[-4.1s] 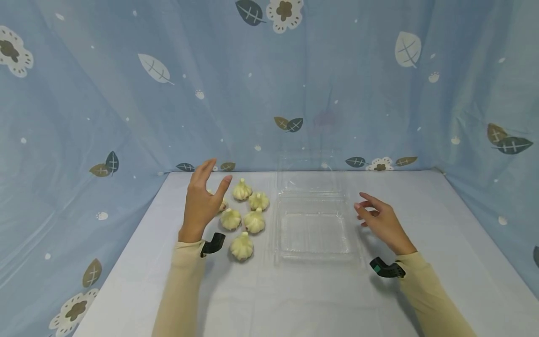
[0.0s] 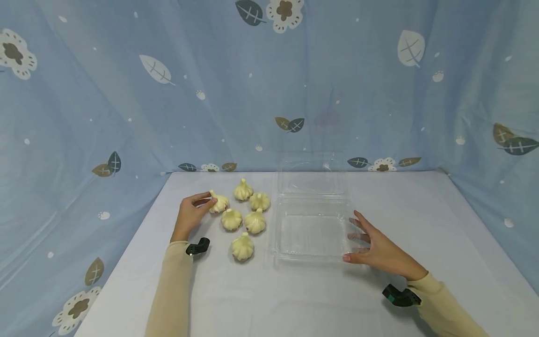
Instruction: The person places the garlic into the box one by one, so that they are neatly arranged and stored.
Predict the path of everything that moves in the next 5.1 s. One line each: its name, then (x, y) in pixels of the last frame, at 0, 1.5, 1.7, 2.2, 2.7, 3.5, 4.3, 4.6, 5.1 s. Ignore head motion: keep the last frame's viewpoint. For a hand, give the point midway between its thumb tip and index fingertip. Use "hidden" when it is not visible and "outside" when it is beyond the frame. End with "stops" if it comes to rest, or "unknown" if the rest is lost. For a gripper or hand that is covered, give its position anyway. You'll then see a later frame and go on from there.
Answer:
white garlic bulb: (219, 203) (222, 196) (224, 194) (237, 191) (257, 188) (282, 188) (307, 188) (316, 192) (327, 199)
left hand: (210, 196) (214, 188) (217, 187) (228, 182) (250, 180) (276, 180) (304, 181) (313, 184) (326, 191)

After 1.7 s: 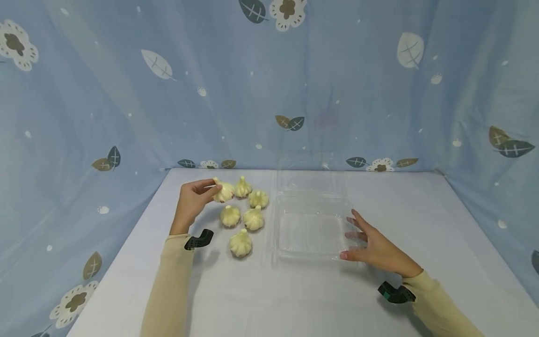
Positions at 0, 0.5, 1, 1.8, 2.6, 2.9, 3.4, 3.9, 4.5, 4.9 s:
white garlic bulb: (223, 191) (236, 188) (257, 186) (281, 186) (306, 186) (315, 190) (326, 197) (332, 204) (333, 213) (333, 217)
left hand: (216, 184) (228, 179) (250, 177) (276, 177) (303, 179) (312, 182) (325, 190) (331, 198) (333, 208) (333, 212)

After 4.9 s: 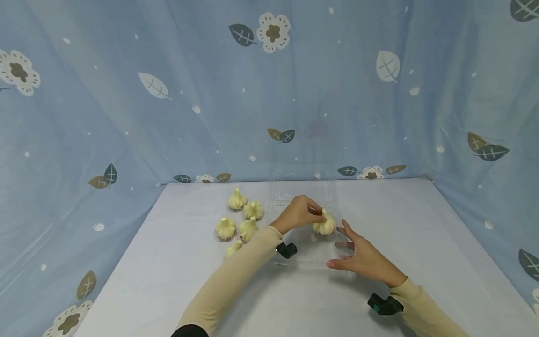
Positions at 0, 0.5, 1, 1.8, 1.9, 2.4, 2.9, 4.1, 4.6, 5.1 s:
left hand: (325, 219) (325, 222) (325, 222) (321, 212) (321, 208) (300, 188) (258, 183) (208, 200) (214, 211) (218, 219)

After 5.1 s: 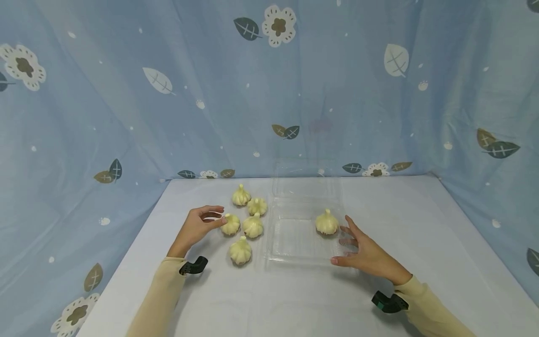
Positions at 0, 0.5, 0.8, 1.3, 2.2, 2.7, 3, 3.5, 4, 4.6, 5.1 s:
white garlic bulb: (230, 225) (228, 224) (228, 224) (228, 224) (228, 222) (226, 220) (224, 218) (224, 214) (228, 211) (231, 207) (235, 203)
left hand: (222, 215) (223, 218) (224, 220) (224, 219) (222, 218) (219, 215) (217, 213) (217, 208) (219, 204) (223, 200) (227, 196)

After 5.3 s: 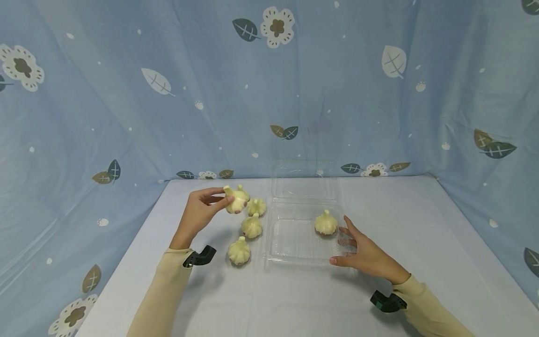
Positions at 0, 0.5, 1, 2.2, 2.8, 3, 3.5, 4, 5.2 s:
white garlic bulb: (235, 201) (241, 197) (245, 195) (261, 188) (273, 189) (279, 190) (288, 193) (294, 197) (305, 208)
left hand: (228, 195) (234, 191) (237, 188) (253, 183) (268, 183) (274, 184) (284, 186) (291, 190) (305, 203)

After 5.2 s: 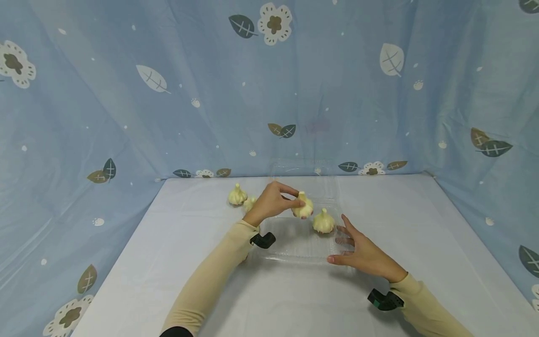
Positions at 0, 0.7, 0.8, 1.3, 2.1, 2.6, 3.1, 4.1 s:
white garlic bulb: (302, 207) (304, 212) (304, 213) (303, 218) (302, 221) stops
left hand: (303, 202) (304, 208) (303, 209) (303, 213) (303, 216) stops

